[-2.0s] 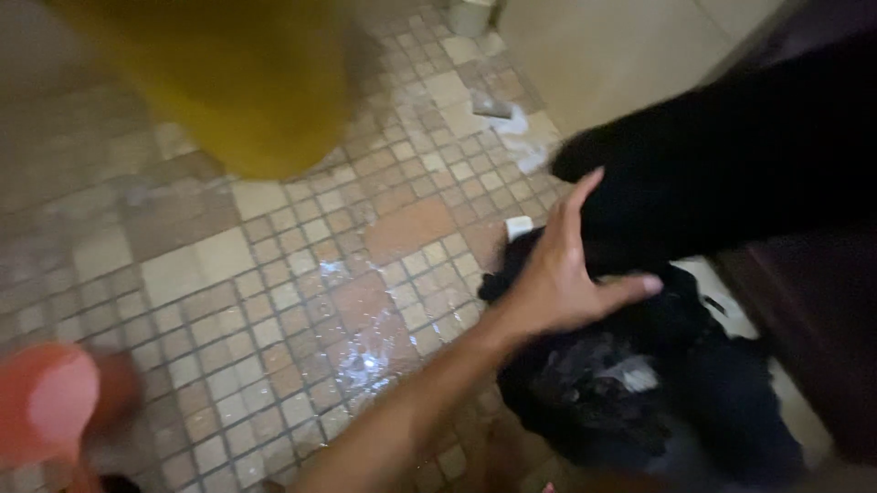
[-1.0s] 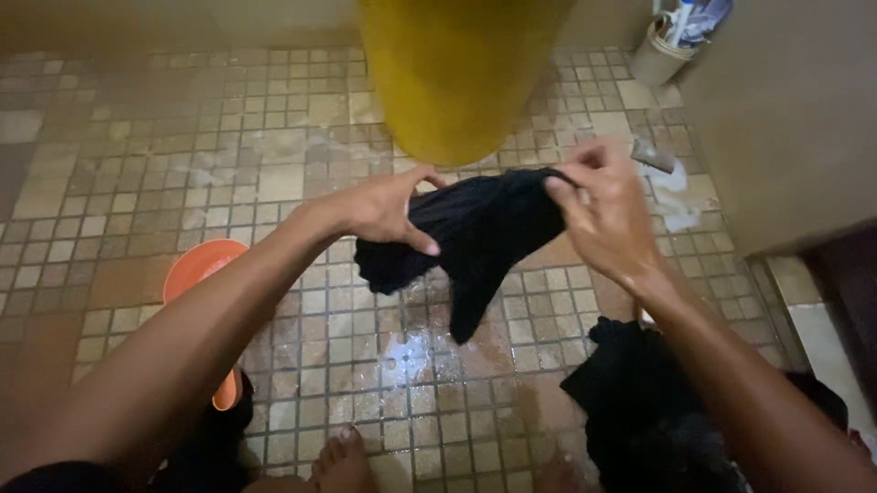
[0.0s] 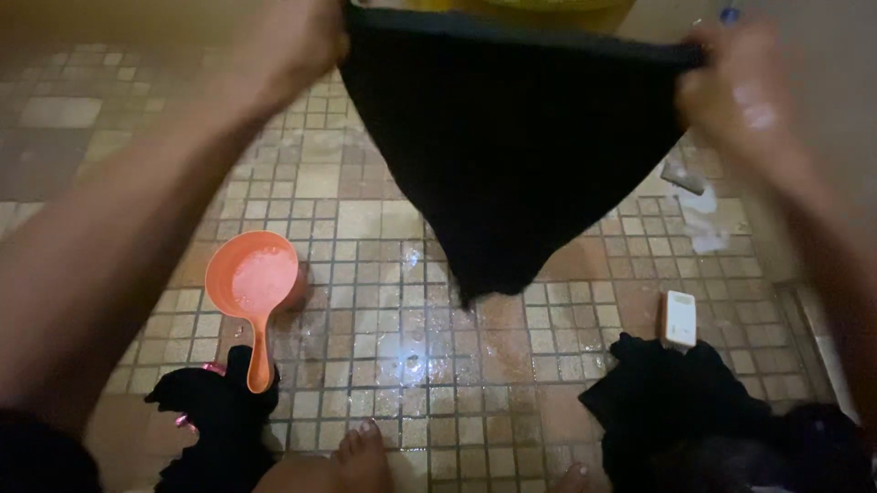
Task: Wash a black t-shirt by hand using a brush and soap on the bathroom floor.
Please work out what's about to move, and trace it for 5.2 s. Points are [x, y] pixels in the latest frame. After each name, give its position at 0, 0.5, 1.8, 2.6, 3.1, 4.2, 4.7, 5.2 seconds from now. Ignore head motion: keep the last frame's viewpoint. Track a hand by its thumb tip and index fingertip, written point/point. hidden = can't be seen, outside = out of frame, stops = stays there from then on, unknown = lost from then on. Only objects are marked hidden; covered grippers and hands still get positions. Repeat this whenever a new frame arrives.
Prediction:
black shorts: [507, 144] [517, 100] [540, 122] [472, 250] [473, 254] [458, 230] stops
right hand: [695, 79]/[687, 50] outside [720, 64]/[734, 33] [406, 189]/[410, 172] [555, 320]/[586, 329] [389, 205]/[391, 199] unknown

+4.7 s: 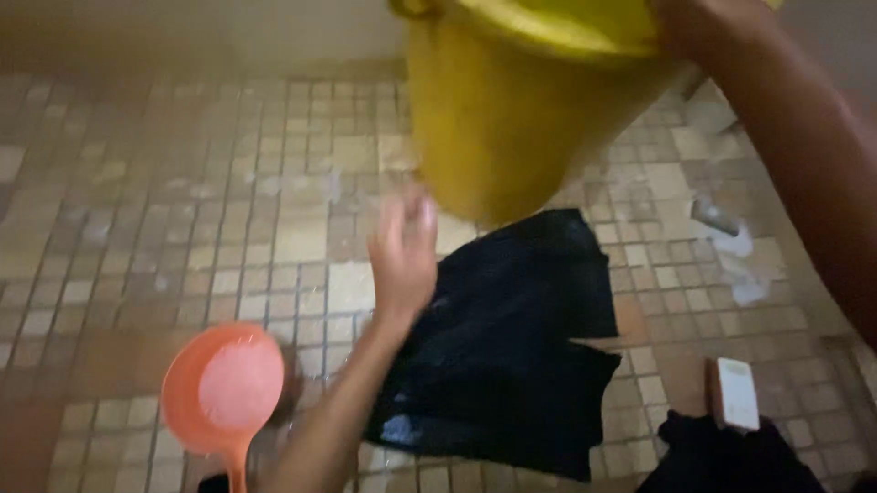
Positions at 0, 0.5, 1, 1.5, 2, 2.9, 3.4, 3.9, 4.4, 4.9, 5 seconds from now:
orange plastic water dipper: [223, 389] [223, 389] [223, 389] [223, 389] [223, 389] [221, 374] [312, 344] [311, 357] [233, 386] [252, 383] [252, 383]

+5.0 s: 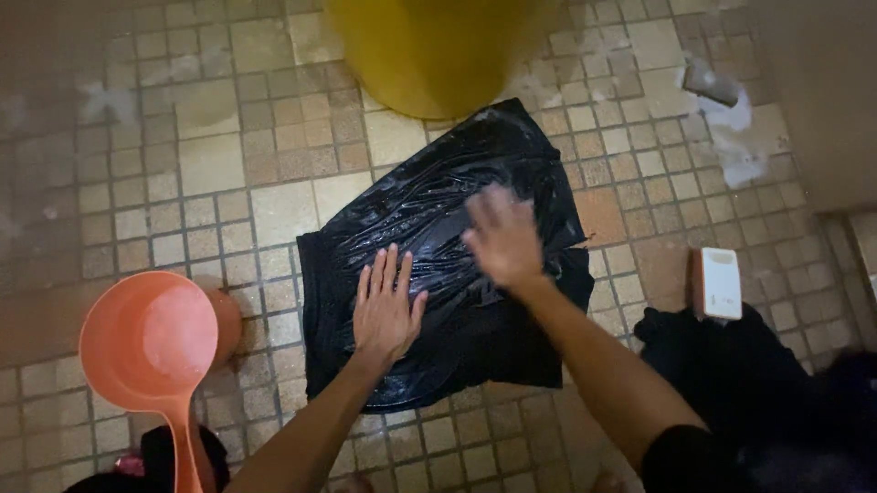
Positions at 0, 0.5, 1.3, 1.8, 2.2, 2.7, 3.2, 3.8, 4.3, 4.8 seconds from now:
white scrub brush: [718, 283] [718, 283] [435, 255] [517, 163] [343, 281] [416, 199] [484, 145] [495, 136] [408, 233] [373, 276]
left hand: [422, 293]/[406, 253] [429, 315]/[403, 274] [409, 304]/[376, 264] [381, 310]/[335, 278] [373, 325]/[318, 295] [374, 334]/[328, 301] [375, 345]/[347, 310] [374, 348]/[351, 313] [377, 344]/[346, 303] [377, 347]/[347, 303]
right hand: [460, 244]/[464, 204] [472, 271]/[460, 237] [426, 279]/[415, 258] [460, 212]/[480, 207] [343, 309]/[335, 291] [406, 220]/[423, 233] [458, 173]/[470, 157] [480, 160]/[505, 154] [409, 264]/[406, 248] [379, 299]/[371, 283]

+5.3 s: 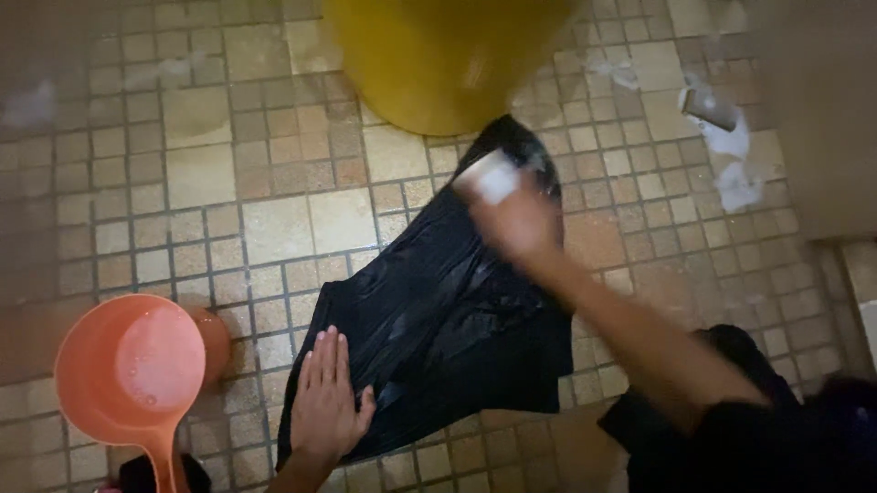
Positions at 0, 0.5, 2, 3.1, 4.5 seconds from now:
white scrub brush: [491, 181] [538, 151] [441, 345] [570, 345] [434, 317]
left hand: [370, 388]/[340, 336] [369, 386]/[339, 336] [372, 381]/[334, 336] [374, 343]/[333, 308] [355, 364]/[340, 319]
right hand: [479, 214]/[482, 195] [504, 169]/[523, 157] [422, 335]/[443, 325] [539, 339]/[542, 310] [437, 310]/[447, 307]

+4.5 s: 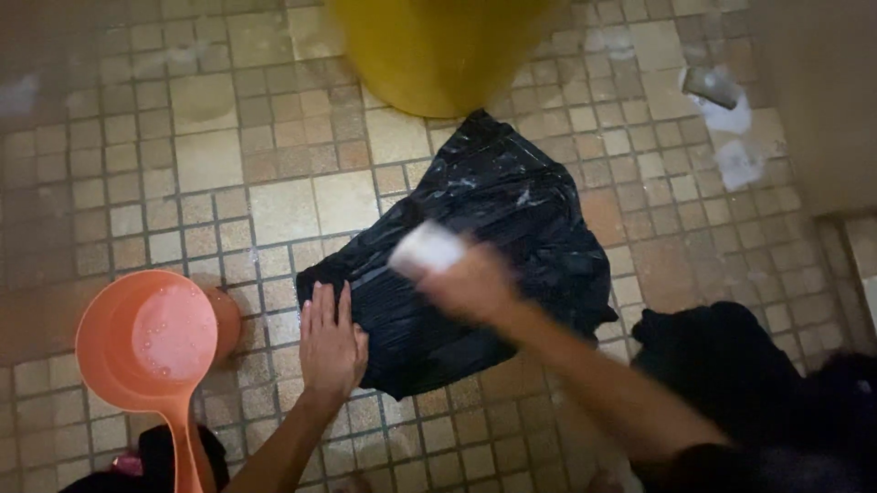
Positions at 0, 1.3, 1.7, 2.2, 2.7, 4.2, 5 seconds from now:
black shorts: [466, 260] [466, 260] [464, 280] [481, 261] [545, 112] [446, 270] [446, 270]
white scrub brush: [430, 252] [650, 169] [645, 183] stops
left hand: [359, 326]/[344, 283] [362, 324]/[341, 281] [346, 291]/[327, 274] [319, 187]/[316, 160] [232, 92]/[249, 77] [105, 334]/[126, 326] [428, 301]/[428, 303]
right hand: [437, 272]/[446, 270] [613, 179]/[648, 144] [489, 182]/[483, 139] [616, 133]/[613, 137] unknown

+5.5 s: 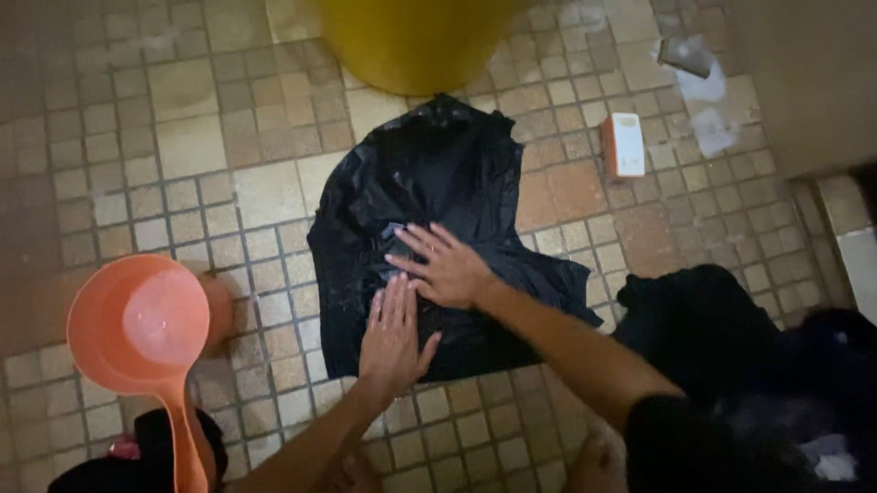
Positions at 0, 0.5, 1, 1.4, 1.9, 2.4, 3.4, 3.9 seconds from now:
white scrub brush: [625, 145] [625, 145] [435, 259] [424, 248] [399, 305] [394, 294] [324, 175] [478, 118]
left hand: [438, 332]/[411, 283] [429, 303]/[403, 256] [420, 334]/[370, 286] [405, 343]/[350, 300] [399, 341]/[349, 302] [397, 345]/[352, 307] [388, 355]/[359, 317] [389, 350]/[360, 309]
right hand: [414, 272]/[402, 238] [550, 170]/[571, 146] [443, 282]/[445, 268] [434, 273]/[442, 253] [419, 317]/[388, 312] [419, 299]/[403, 287] [330, 210]/[318, 189] [459, 147]/[477, 122]

